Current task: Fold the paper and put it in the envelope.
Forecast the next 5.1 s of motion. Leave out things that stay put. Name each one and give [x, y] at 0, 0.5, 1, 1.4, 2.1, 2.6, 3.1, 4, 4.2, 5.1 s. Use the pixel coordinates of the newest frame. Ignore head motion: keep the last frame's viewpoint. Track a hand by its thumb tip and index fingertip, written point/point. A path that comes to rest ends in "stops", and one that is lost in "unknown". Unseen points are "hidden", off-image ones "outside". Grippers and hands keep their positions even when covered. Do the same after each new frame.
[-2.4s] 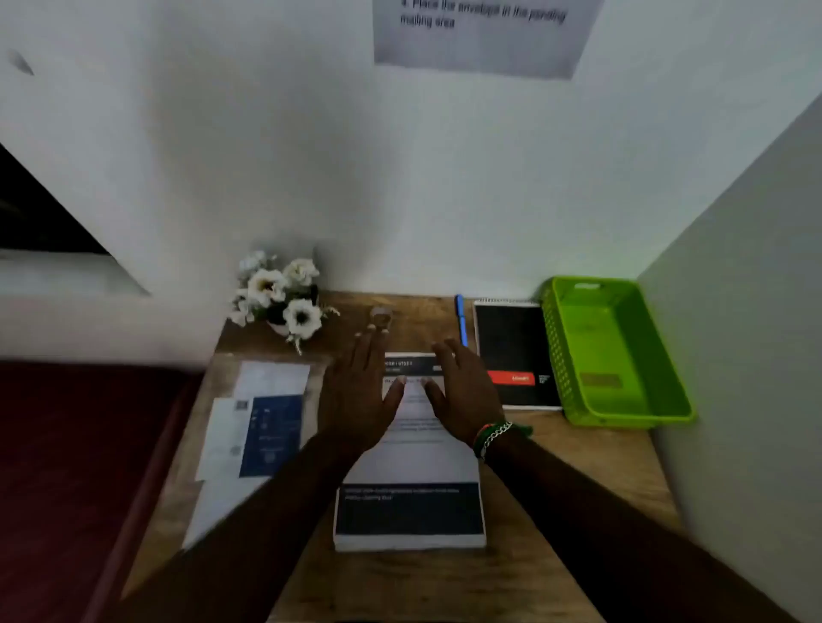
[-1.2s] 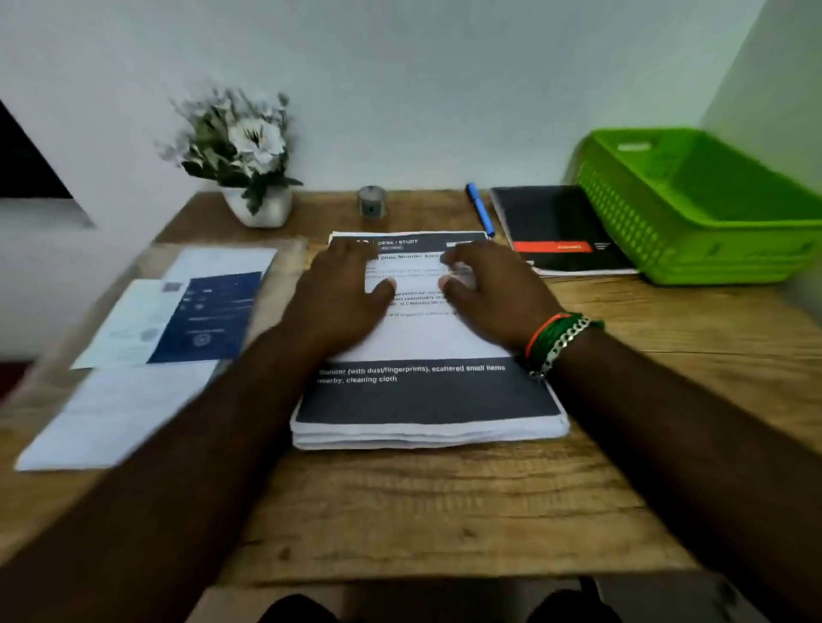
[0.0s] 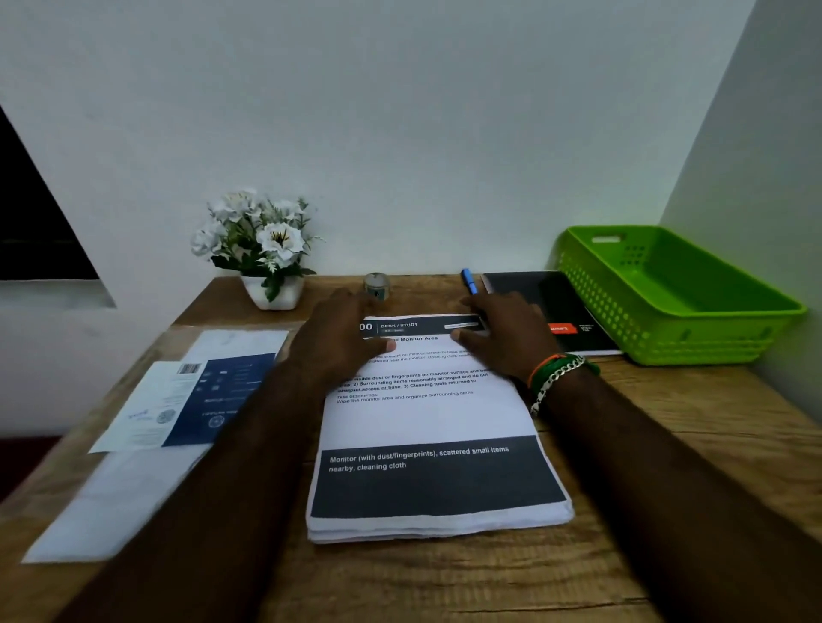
printed paper sheet: [426, 405] [427, 403] [427, 401] [430, 391] [440, 396] [443, 413] [443, 413] [440, 413] [438, 412] [429, 400]
left hand: [392, 347]/[379, 303] [396, 347]/[377, 309] [381, 354]/[367, 312] [349, 308]/[349, 291] [367, 285]/[361, 298] [413, 358]/[402, 340] [410, 359]/[401, 340] [397, 344]/[361, 342] [433, 359]/[401, 338] [425, 312]/[414, 327]
right hand: [453, 332]/[463, 302] [452, 334]/[469, 296] [453, 339]/[465, 298] [471, 321]/[480, 299] [478, 325]/[478, 312] [470, 358]/[461, 350] [469, 344]/[463, 343] [467, 353]/[463, 340] [467, 354]/[464, 340] [450, 323]/[458, 322]

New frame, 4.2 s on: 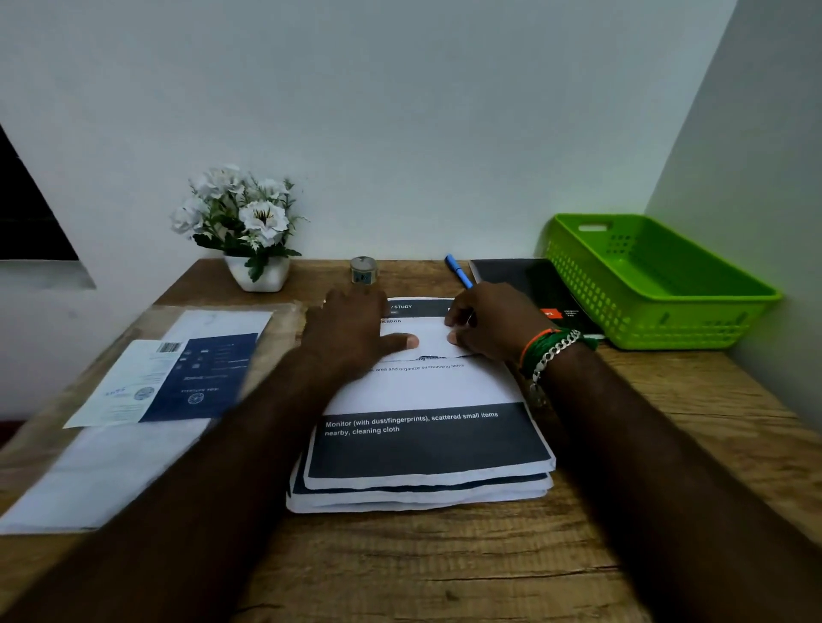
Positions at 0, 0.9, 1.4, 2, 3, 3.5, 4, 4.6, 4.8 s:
printed paper sheet: [421, 392] [411, 378] [414, 379] [416, 362] stops
left hand: [418, 341]/[386, 320] [410, 293]/[399, 308] [363, 300]/[359, 306] [392, 295]/[361, 315] [395, 347]/[391, 327] [420, 344]/[412, 327] [398, 328]/[362, 326] [422, 355]/[387, 316] [419, 307]/[403, 301]
right hand: [452, 337]/[449, 323] [435, 306]/[443, 305] [454, 306]/[458, 304] [496, 316]/[493, 311] [443, 336]/[457, 353] [441, 340]/[445, 343] [445, 348]/[442, 334] [430, 320]/[437, 316] [434, 318]/[438, 315]

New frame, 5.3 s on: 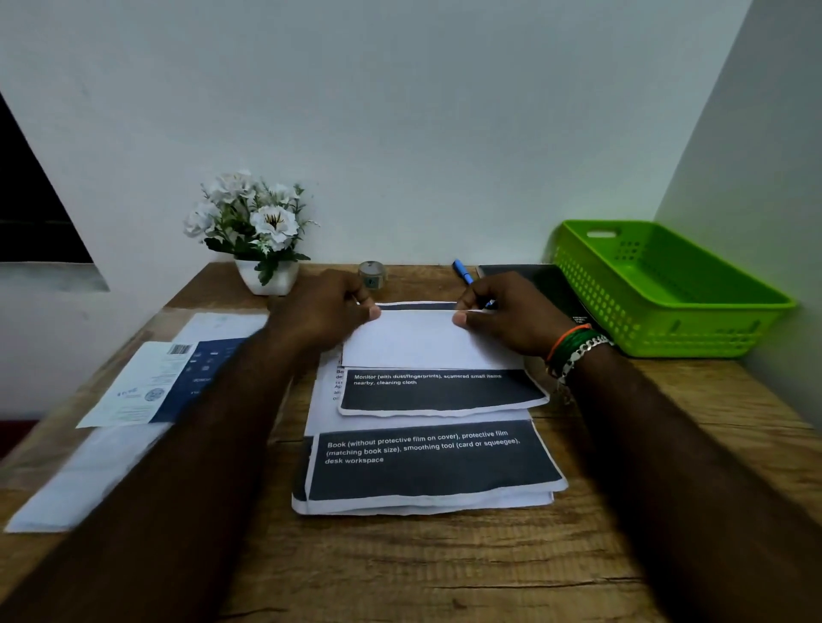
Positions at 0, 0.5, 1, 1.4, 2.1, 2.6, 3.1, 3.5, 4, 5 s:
printed paper sheet: [433, 358] [423, 356] [415, 342] [420, 332] [418, 340] [423, 340] [435, 340] [419, 340] [425, 340] [436, 331]
left hand: [380, 310]/[367, 315] [387, 304]/[382, 310] [381, 288]/[376, 290] [395, 311]/[384, 300] [408, 357]/[402, 324] [403, 358]/[395, 327] [427, 341]/[416, 338] [374, 325]/[355, 315] [428, 347]/[396, 318] [374, 290]/[364, 304]
right hand: [456, 320]/[460, 319] [461, 314]/[466, 315] [495, 305]/[497, 306] [495, 303]/[494, 294] [434, 350]/[433, 331] [455, 339]/[468, 346] [453, 341]/[458, 337] [453, 344]/[454, 336] [451, 347]/[453, 322] [474, 307]/[474, 308]

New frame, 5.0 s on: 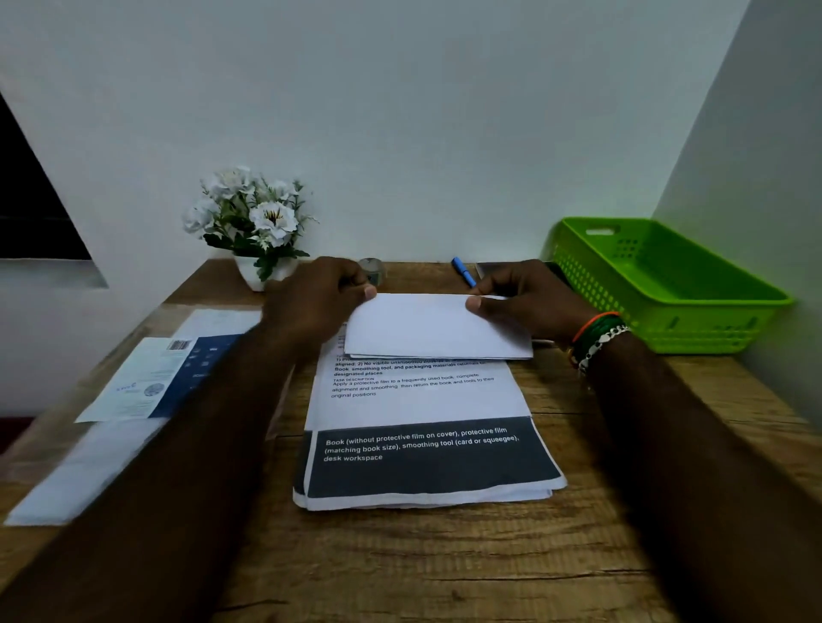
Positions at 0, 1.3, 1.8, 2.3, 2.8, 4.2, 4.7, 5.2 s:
printed paper sheet: [435, 326] [406, 344] [432, 352] stops
white envelope: [144, 424] [144, 424] [144, 424] [148, 430] [135, 429] [223, 282] [320, 323] [311, 328]
left hand: [373, 286]/[364, 300] [347, 362]/[352, 351] [69, 522]/[100, 440] [55, 513]/[91, 456] [65, 518]/[75, 453] [418, 334]/[281, 9] [408, 341]/[397, 240] [405, 337]/[389, 240]
right hand: [474, 304]/[474, 305] [465, 343]/[462, 343] [187, 515]/[156, 485] [130, 490]/[135, 478] [120, 448]/[129, 457] [409, 255]/[418, 222] [448, 284]/[446, 245] [441, 309]/[439, 294]

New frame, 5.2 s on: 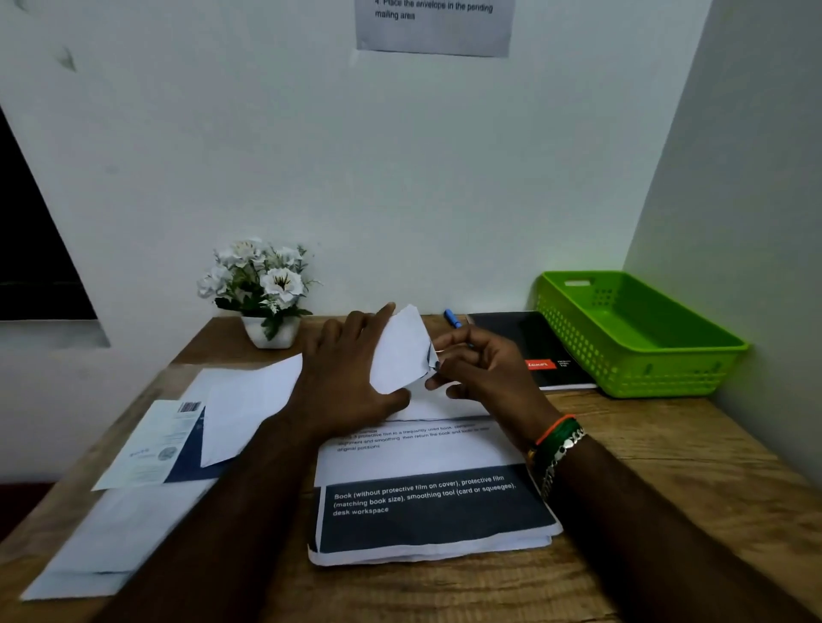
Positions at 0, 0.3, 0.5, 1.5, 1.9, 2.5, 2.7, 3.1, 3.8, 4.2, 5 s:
printed paper sheet: [429, 405] [429, 405] [429, 405] [429, 405] [429, 405] [429, 405] [429, 405] [429, 405] [429, 405] [426, 397] [495, 336]
white envelope: [316, 384] [314, 384] [314, 385] [325, 386] [325, 389] [324, 390] [313, 401] [332, 390] [326, 384] [307, 381] [297, 378]
left hand: [406, 391]/[388, 301] [405, 386]/[384, 299] [406, 385]/[382, 299] [419, 401]/[409, 307] [416, 407]/[415, 313] [434, 414]/[416, 320] [428, 408]/[415, 329] [415, 428]/[410, 324] [395, 415]/[400, 320] [376, 405]/[378, 313] [373, 395]/[363, 308]
right hand: [439, 364]/[436, 350] [431, 363]/[437, 341] [434, 362]/[435, 342] [432, 370]/[431, 345] [436, 371]/[440, 345] [444, 360]/[458, 342] [430, 366]/[441, 355] [442, 356]/[436, 349] [457, 344]/[463, 340] [447, 400]/[454, 367] [537, 329]/[541, 327]

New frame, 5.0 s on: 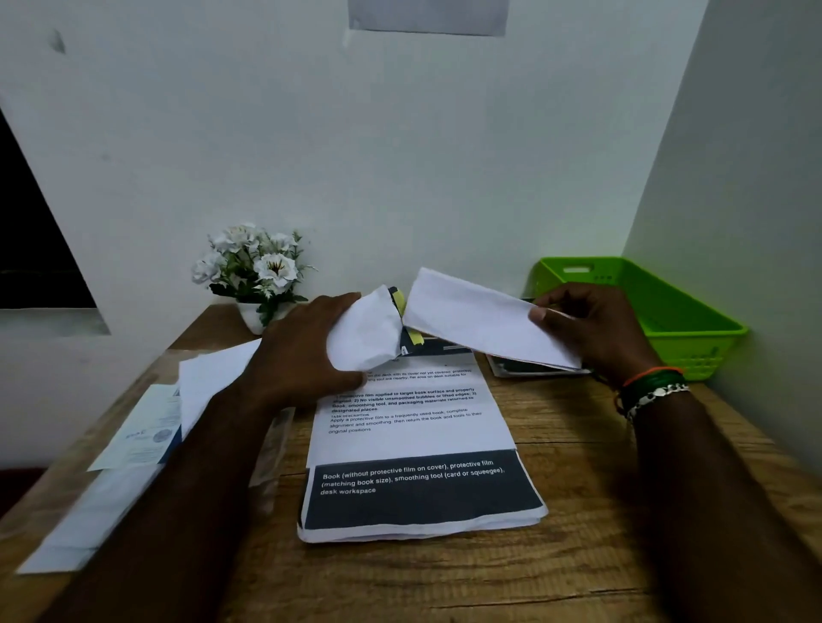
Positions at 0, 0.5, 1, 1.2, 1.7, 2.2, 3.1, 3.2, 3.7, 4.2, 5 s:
printed paper sheet: [488, 321] [473, 360] [474, 342] [472, 330] hidden hidden hidden hidden hidden hidden hidden
white envelope: [292, 364] [337, 378] [341, 376] [340, 369] [342, 364] [339, 361] [341, 347] [347, 338] [451, 244] [424, 310] [398, 386]
left hand: [366, 380]/[357, 294] [404, 406]/[410, 315] [410, 397]/[411, 305] [410, 388]/[410, 300] [421, 384]/[412, 310] [418, 382]/[407, 317] [425, 368]/[415, 296] [434, 359]/[421, 286] [421, 286]/[423, 268] [341, 308]/[352, 309] [322, 387]/[307, 359]
right hand: [532, 314]/[536, 312] [486, 336]/[487, 329] [469, 317]/[479, 318] [477, 312]/[475, 322] [445, 340]/[464, 314] [455, 337]/[465, 328] [454, 319]/[462, 309] [463, 308]/[472, 304] [420, 325]/[429, 321] [507, 299]/[519, 287] [475, 365]/[484, 354]

